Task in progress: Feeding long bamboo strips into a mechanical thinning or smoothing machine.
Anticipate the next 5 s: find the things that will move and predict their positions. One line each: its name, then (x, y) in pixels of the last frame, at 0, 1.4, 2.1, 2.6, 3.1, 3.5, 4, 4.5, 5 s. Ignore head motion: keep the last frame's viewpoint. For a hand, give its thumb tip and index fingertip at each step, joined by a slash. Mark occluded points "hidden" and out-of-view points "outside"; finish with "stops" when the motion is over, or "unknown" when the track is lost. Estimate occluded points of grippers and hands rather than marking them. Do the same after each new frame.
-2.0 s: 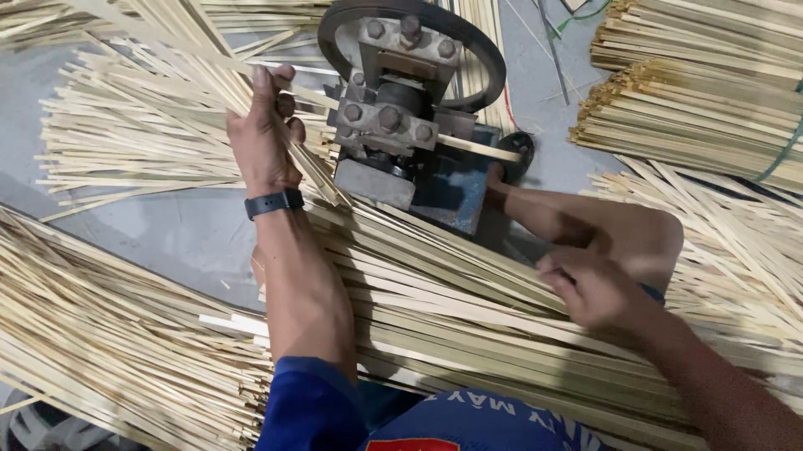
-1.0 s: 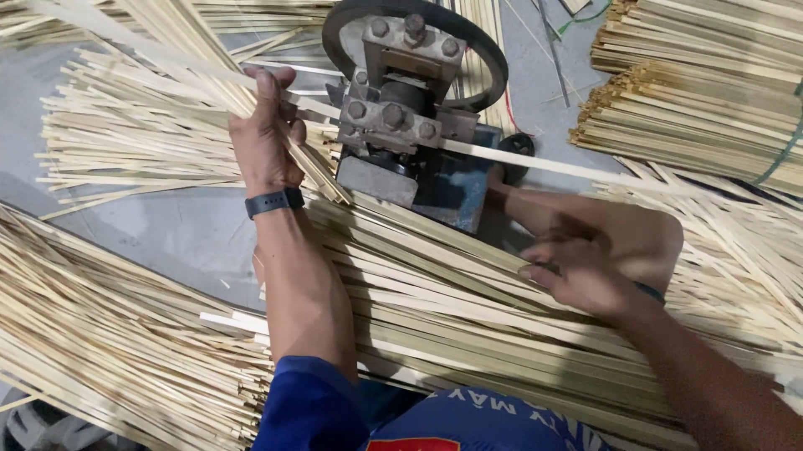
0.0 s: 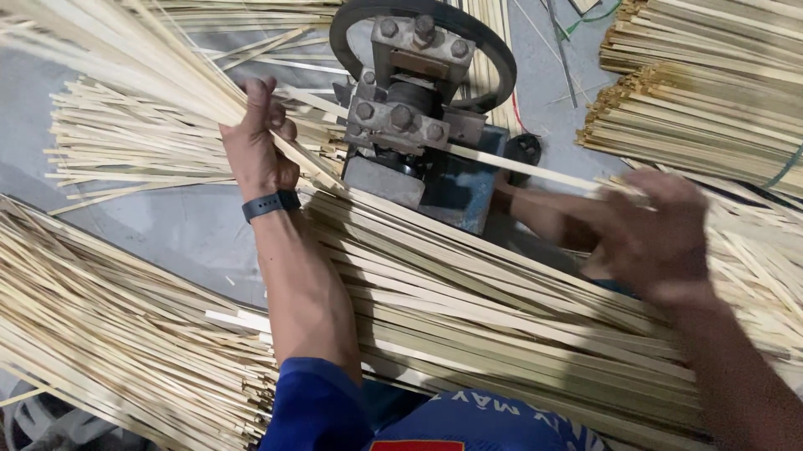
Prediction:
bundle of thin bamboo strips: (169, 75) (194, 60) (226, 66) (188, 65) (216, 69) (154, 84) (215, 66) (210, 63) (142, 82)
long bamboo strip: hidden (556, 177) (145, 47) hidden hidden hidden hidden hidden hidden
long bamboo strip: hidden hidden (624, 229) (542, 167) (179, 43) hidden hidden hidden hidden
long bamboo strip: hidden hidden hidden hidden (593, 240) (629, 197) (453, 145) (148, 52) hidden
long bamboo strip: hidden hidden hidden hidden hidden hidden hidden (628, 241) (569, 182)
left hand: (251, 79)/(255, 84) (258, 72)/(255, 71) (261, 67)/(268, 71) (251, 73)/(253, 71) (261, 64)/(272, 69) (207, 83)/(231, 92) (266, 67)/(266, 67) (251, 71)/(262, 78) (205, 84)/(224, 87)
right hand: (601, 234)/(604, 205) (582, 222)/(590, 209) (727, 239)/(728, 254) (584, 241)/(590, 227) (623, 251)/(619, 242) (741, 227)/(738, 235) (539, 248)/(545, 242) (695, 244)/(691, 246) (565, 228)/(585, 211)

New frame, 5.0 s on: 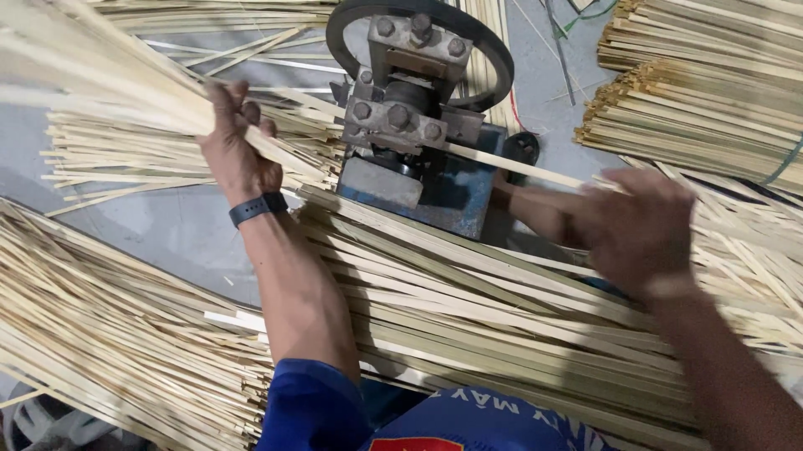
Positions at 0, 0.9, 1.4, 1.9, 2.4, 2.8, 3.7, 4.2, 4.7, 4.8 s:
bundle of thin bamboo strips: (144, 85) (146, 79) (197, 66) (220, 73) (157, 79) (211, 64) (150, 80) (201, 65) (218, 63) (218, 63)
long bamboo strip: hidden (624, 237) (555, 179) (158, 46) hidden hidden hidden hidden hidden hidden
long bamboo strip: hidden hidden hidden (600, 233) (639, 211) (521, 167) hidden hidden hidden hidden
long bamboo strip: hidden hidden hidden hidden hidden hidden (639, 207) (595, 210) (317, 100) (249, 75)
long bamboo strip: hidden hidden hidden hidden hidden hidden (577, 270) (577, 270) (579, 260) (610, 246)
left hand: (206, 87)/(226, 89) (193, 87)/(220, 84) (260, 82)/(248, 76) (270, 76)/(283, 83) (220, 89)/(236, 98) (277, 84)/(258, 72) (203, 84)/(227, 99) (274, 87)/(257, 78) (281, 85)/(271, 74) (277, 80)/(280, 76)
right hand: (567, 228)/(587, 211) (718, 240)/(722, 260) (566, 228)/(574, 209) (643, 245)/(642, 239) (708, 235)/(709, 230) (547, 240)/(546, 224) (738, 242)/(744, 267) (644, 244)/(654, 225) (569, 259)/(574, 256) (629, 260)/(630, 253)

